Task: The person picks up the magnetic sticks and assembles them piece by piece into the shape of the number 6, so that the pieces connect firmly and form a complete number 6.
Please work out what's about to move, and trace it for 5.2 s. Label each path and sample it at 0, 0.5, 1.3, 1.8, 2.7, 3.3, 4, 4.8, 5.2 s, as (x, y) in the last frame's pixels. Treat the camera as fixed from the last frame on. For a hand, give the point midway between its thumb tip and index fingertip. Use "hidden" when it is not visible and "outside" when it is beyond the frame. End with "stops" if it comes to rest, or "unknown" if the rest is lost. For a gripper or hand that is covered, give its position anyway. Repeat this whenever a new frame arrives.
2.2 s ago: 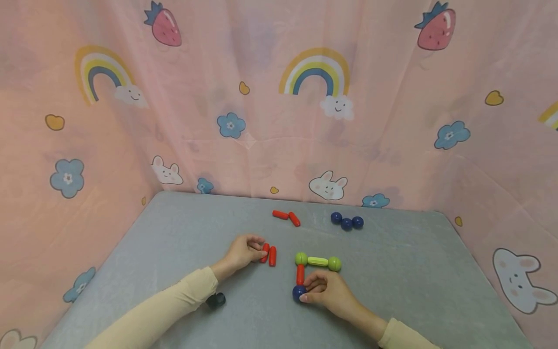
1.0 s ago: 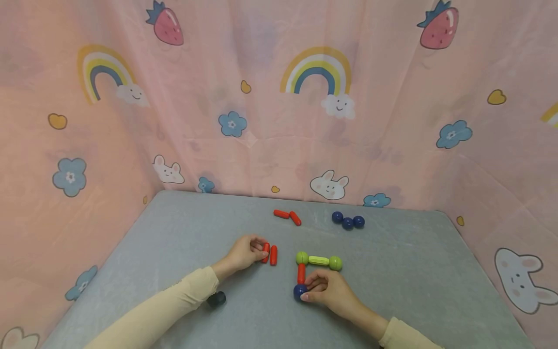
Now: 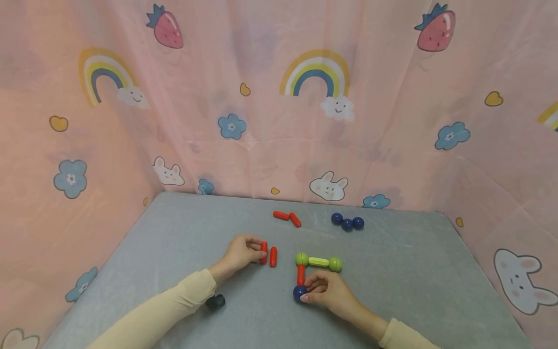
red magnetic stick: (263, 253) (269, 254) (287, 305) (296, 314) stops
left hand: (273, 249) (279, 250) (297, 300) (305, 308) stops
right hand: (310, 291) (310, 289) (311, 289) (310, 289) (310, 289) (310, 289) (328, 258) (366, 216) (364, 218)

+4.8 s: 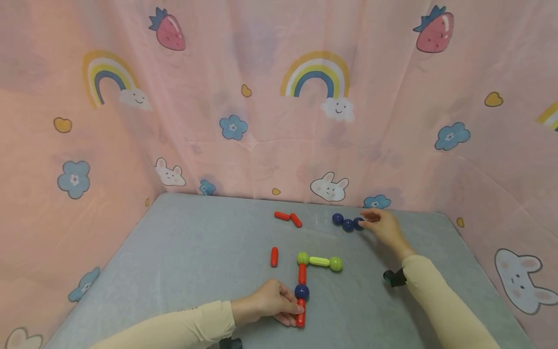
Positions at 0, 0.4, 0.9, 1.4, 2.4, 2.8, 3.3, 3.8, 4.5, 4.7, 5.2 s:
dark blue magnetic ball: (359, 224) (359, 223) (359, 223) (361, 222) (340, 249) (322, 286) (308, 315) (302, 332) stops
right hand: (367, 217) (365, 218) (364, 219) (366, 218) (346, 246) (327, 284) (313, 313) (309, 330) (311, 324) stops

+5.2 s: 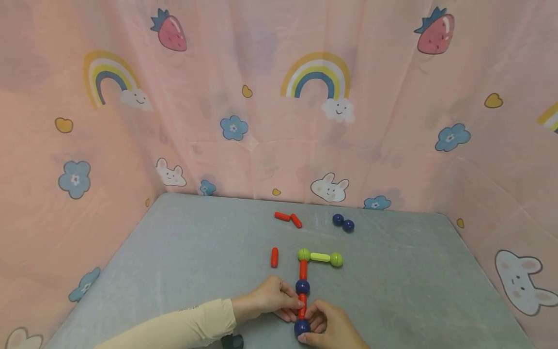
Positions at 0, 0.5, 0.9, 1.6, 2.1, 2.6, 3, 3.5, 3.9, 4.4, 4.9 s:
left hand: (310, 305) (310, 307) (310, 308) (310, 308) (310, 309) (308, 310) (307, 317) (308, 325) stops
right hand: (311, 324) (311, 325) (311, 325) (311, 325) (312, 326) (312, 325) (319, 300) (325, 242) (316, 218) (306, 216) (304, 219)

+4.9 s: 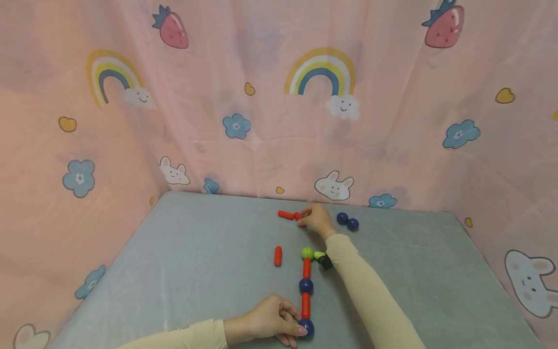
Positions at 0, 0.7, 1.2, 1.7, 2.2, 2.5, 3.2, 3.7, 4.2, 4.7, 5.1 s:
red magnetic stick: (300, 219) (300, 217) (299, 212) (303, 217) (311, 234) (318, 252) (326, 285) stops
right hand: (308, 217) (311, 217) (309, 212) (312, 215) (320, 232) (326, 250) (333, 283) (333, 287) stops

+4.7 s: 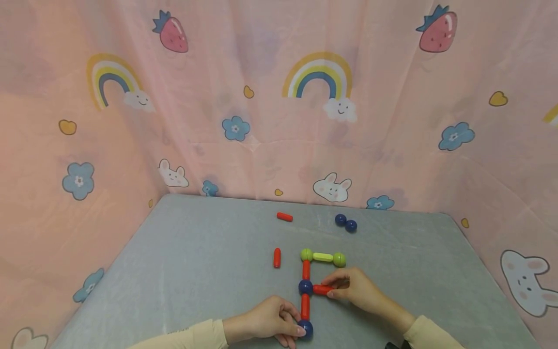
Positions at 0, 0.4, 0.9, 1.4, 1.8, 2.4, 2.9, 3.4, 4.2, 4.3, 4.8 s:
red magnetic stick: (285, 217) (285, 217) (285, 217) (285, 217) (285, 217) (285, 217) (284, 216) (285, 216) (289, 202) (291, 200) (305, 233)
right hand: (330, 288) (330, 289) (331, 284) (318, 247) (306, 214) (300, 205) (296, 215) (297, 216) (303, 203) (304, 201) (316, 232)

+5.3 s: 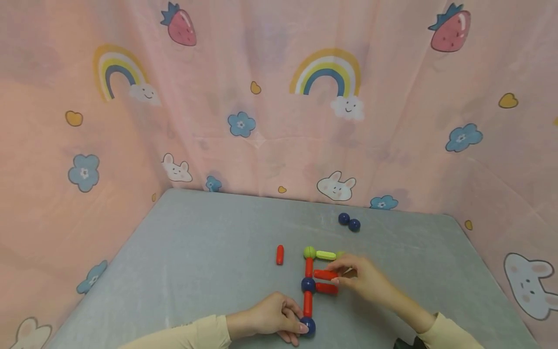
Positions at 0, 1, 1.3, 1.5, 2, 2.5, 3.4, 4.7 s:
red magnetic stick: (326, 275) (332, 324) (332, 326) (332, 328) (331, 329) stops
left hand: (314, 324) (314, 324) (314, 324) (314, 324) (314, 324) (314, 324) (314, 324) (330, 284)
right hand: (334, 274) (340, 323) (340, 325) (341, 326) (339, 328) (337, 328) (340, 327) (371, 228)

